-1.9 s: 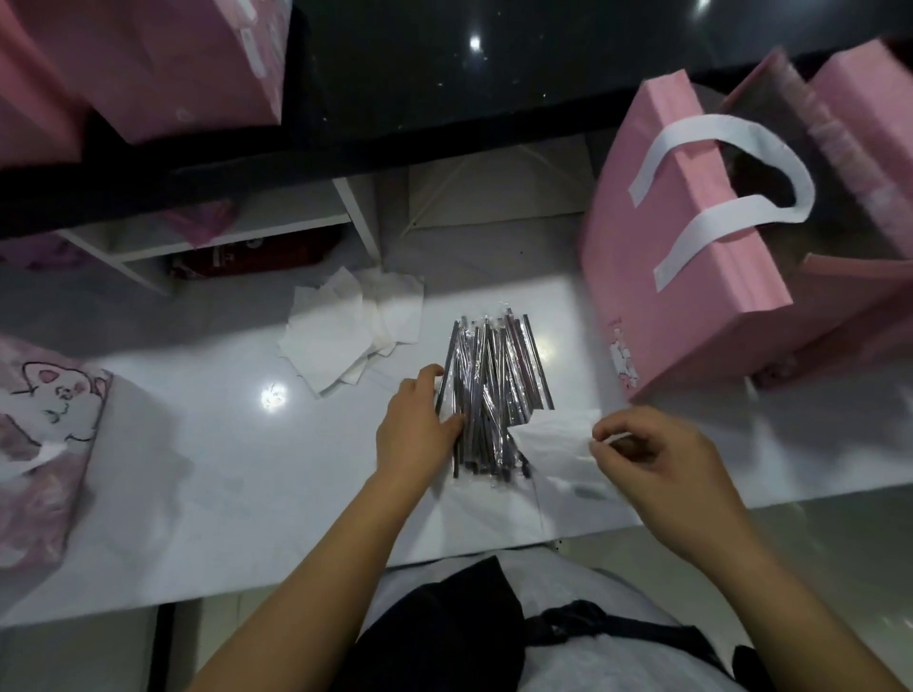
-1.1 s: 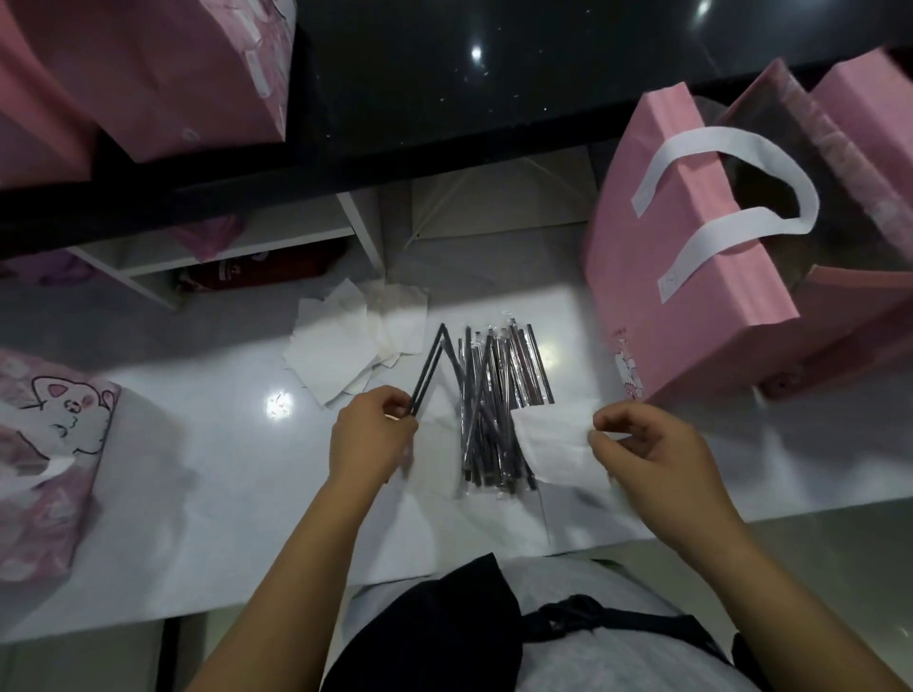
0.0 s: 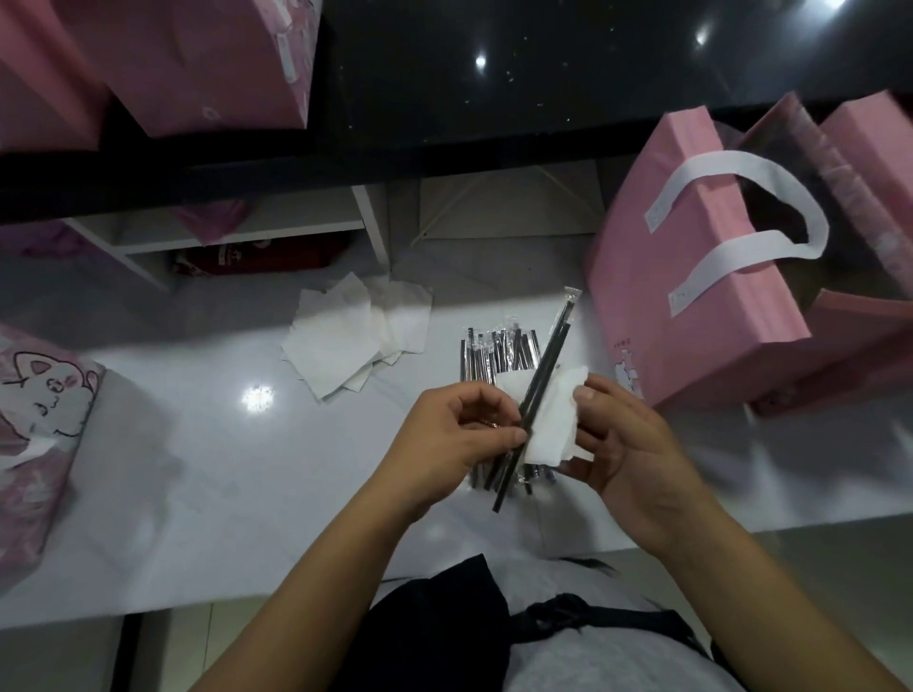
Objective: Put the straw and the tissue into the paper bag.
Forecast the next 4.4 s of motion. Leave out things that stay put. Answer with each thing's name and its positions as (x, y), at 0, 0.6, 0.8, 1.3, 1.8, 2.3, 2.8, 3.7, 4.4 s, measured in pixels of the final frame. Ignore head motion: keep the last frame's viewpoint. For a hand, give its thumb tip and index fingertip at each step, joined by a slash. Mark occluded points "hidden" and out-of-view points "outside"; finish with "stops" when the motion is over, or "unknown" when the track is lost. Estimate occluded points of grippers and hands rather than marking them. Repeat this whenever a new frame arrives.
pair of wrapped black straws: (532, 404) (579, 429) (582, 436) (574, 457) (552, 469) outside outside outside hidden
white tissue: (551, 418) (585, 434) (583, 449) (576, 473) (522, 547) outside outside outside hidden
pink patterned paper bag with white handles: (37, 435) (37, 435) (37, 435) (37, 435) (37, 435) (37, 435) (37, 435) outside outside
left hand: (522, 440)/(519, 424) (544, 440)/(532, 398) (557, 474)/(547, 385) (541, 502)/(533, 469) (481, 590)/(513, 549) outside outside outside outside
right hand: (570, 400)/(551, 387) (585, 414)/(574, 407) (597, 419)/(580, 412) (596, 436)/(568, 435) (564, 518)/(524, 501) outside outside outside outside

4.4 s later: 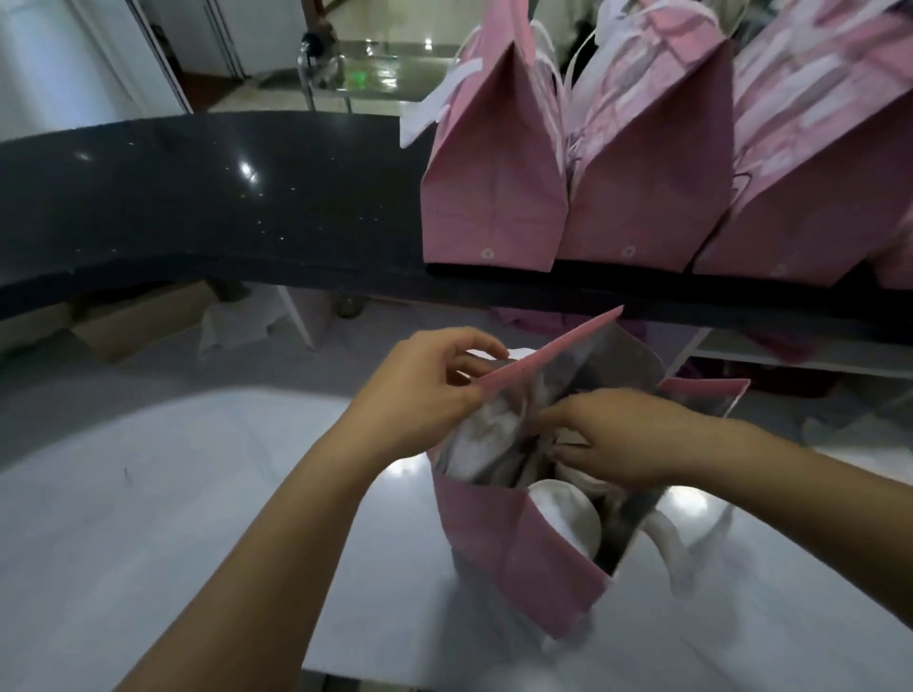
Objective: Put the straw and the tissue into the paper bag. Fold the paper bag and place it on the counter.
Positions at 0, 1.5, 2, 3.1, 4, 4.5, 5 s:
pink patterned paper bag with white handles: (556, 492) (553, 483) (528, 492) (527, 596) (512, 587) (535, 523) (519, 490)
left hand: (490, 391)/(511, 362) (467, 464)/(475, 430) (433, 424)/(432, 406) (417, 517)/(429, 501) (387, 520)/(415, 494) (425, 552)/(418, 526) (515, 650)/(477, 590)
right hand: (548, 445)/(518, 437) (656, 469)/(622, 423) (650, 465)/(642, 445) (659, 580)/(643, 517) (654, 562)/(650, 555) (618, 417)/(604, 410) (554, 445)/(538, 390)

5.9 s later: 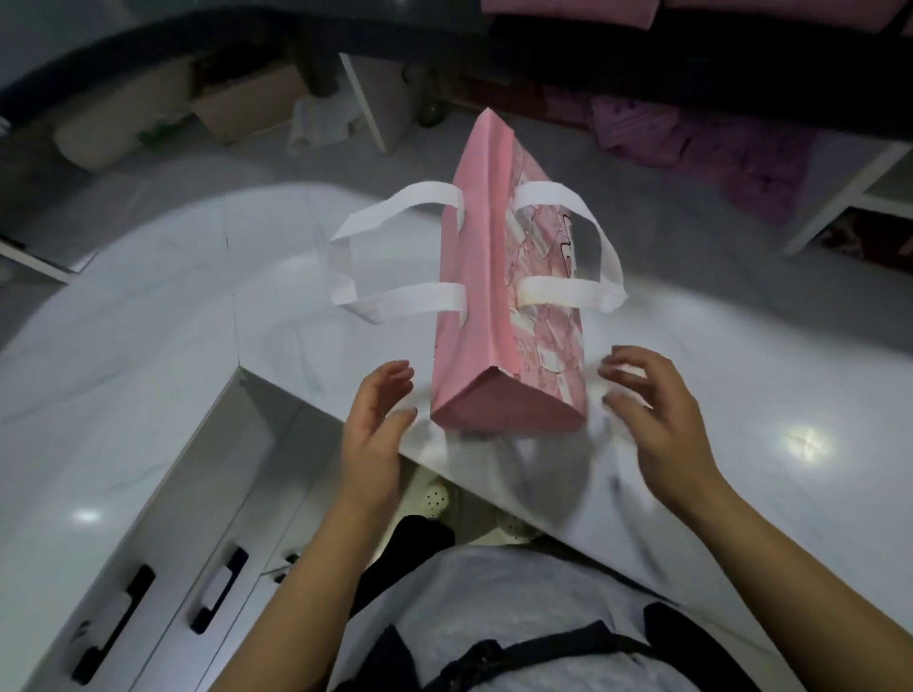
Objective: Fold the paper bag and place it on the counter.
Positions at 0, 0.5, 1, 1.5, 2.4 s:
pink patterned paper bag with white handles: (508, 293) (479, 311) (310, 286) outside outside
left hand: (420, 407)/(415, 366) (409, 308)/(450, 325) (240, 278)/(293, 282) outside outside
right hand: (605, 392)/(599, 364) (559, 314)/(532, 305) (383, 310)/(382, 291) outside outside

